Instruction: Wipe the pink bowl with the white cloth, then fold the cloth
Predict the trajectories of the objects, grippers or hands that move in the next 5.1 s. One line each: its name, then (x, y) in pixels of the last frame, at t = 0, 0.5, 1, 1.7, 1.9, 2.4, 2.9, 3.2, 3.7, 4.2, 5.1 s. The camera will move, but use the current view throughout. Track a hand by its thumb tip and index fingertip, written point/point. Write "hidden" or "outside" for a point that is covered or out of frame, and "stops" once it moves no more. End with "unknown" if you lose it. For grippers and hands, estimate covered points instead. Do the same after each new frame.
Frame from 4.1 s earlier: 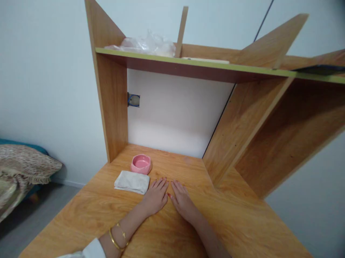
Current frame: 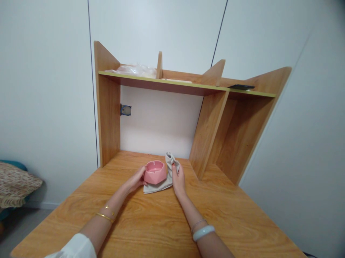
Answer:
pink bowl: (155, 173) (155, 178) (157, 177) (160, 177) (160, 172) (159, 176) (160, 171) (161, 176) (159, 172) (160, 178) (158, 177)
white cloth: (166, 178) (161, 177) (166, 179) (168, 182) (167, 182) (166, 179) (165, 183) (167, 181) (164, 185) (166, 187) (165, 181)
left hand: (147, 165)/(151, 170) (151, 173)/(152, 167) unknown
right hand: (174, 166)/(172, 163) (162, 176)/(165, 167) (168, 178)/(166, 175) (167, 176)/(173, 167) (170, 175)/(175, 167) (169, 173)/(175, 162) (168, 175)/(174, 166) (171, 175)/(176, 162) (169, 175)/(173, 165) (169, 175)/(174, 163) (167, 173)/(175, 159)

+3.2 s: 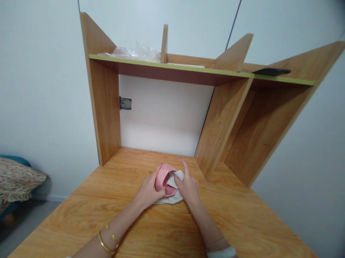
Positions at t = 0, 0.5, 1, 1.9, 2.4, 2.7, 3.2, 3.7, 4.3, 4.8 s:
pink bowl: (165, 179) (164, 175) (165, 182) (163, 181) (166, 176) (163, 177) (149, 168) (150, 160) (190, 171) (193, 175)
white cloth: (173, 188) (170, 191) (172, 196) (171, 191) (172, 192) (169, 190) (168, 188) (160, 190) stops
left hand: (164, 189)/(161, 165) (164, 183)/(155, 164) (162, 188)/(162, 167) (162, 189)/(161, 165) (165, 185)/(155, 164) (161, 183)/(156, 167) (145, 167)/(144, 173) (146, 164)/(141, 162) (158, 173)/(156, 169) (154, 174)/(152, 164)
right hand: (176, 176)/(182, 162) (174, 177)/(179, 165) (174, 177)/(179, 163) (172, 175)/(181, 159) (175, 177)/(179, 165) (174, 173)/(183, 162) (179, 169)/(180, 168) (163, 164)/(166, 158) (198, 171)/(194, 174) (201, 172)/(203, 168)

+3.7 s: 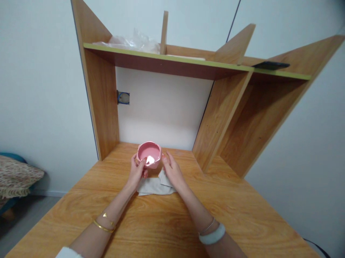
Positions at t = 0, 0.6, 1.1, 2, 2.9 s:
pink bowl: (149, 155) (188, 164) (191, 168) stops
white cloth: (158, 185) (158, 185) (158, 185) (152, 180) (161, 188)
left hand: (146, 158)/(141, 156) (158, 167)/(155, 163) (153, 168)/(151, 159) (146, 163)/(150, 164) (146, 171)/(146, 165)
right hand: (163, 159)/(165, 152) (196, 165)/(192, 168) (198, 165)/(200, 162) (161, 176)/(160, 176) (172, 185)/(173, 173)

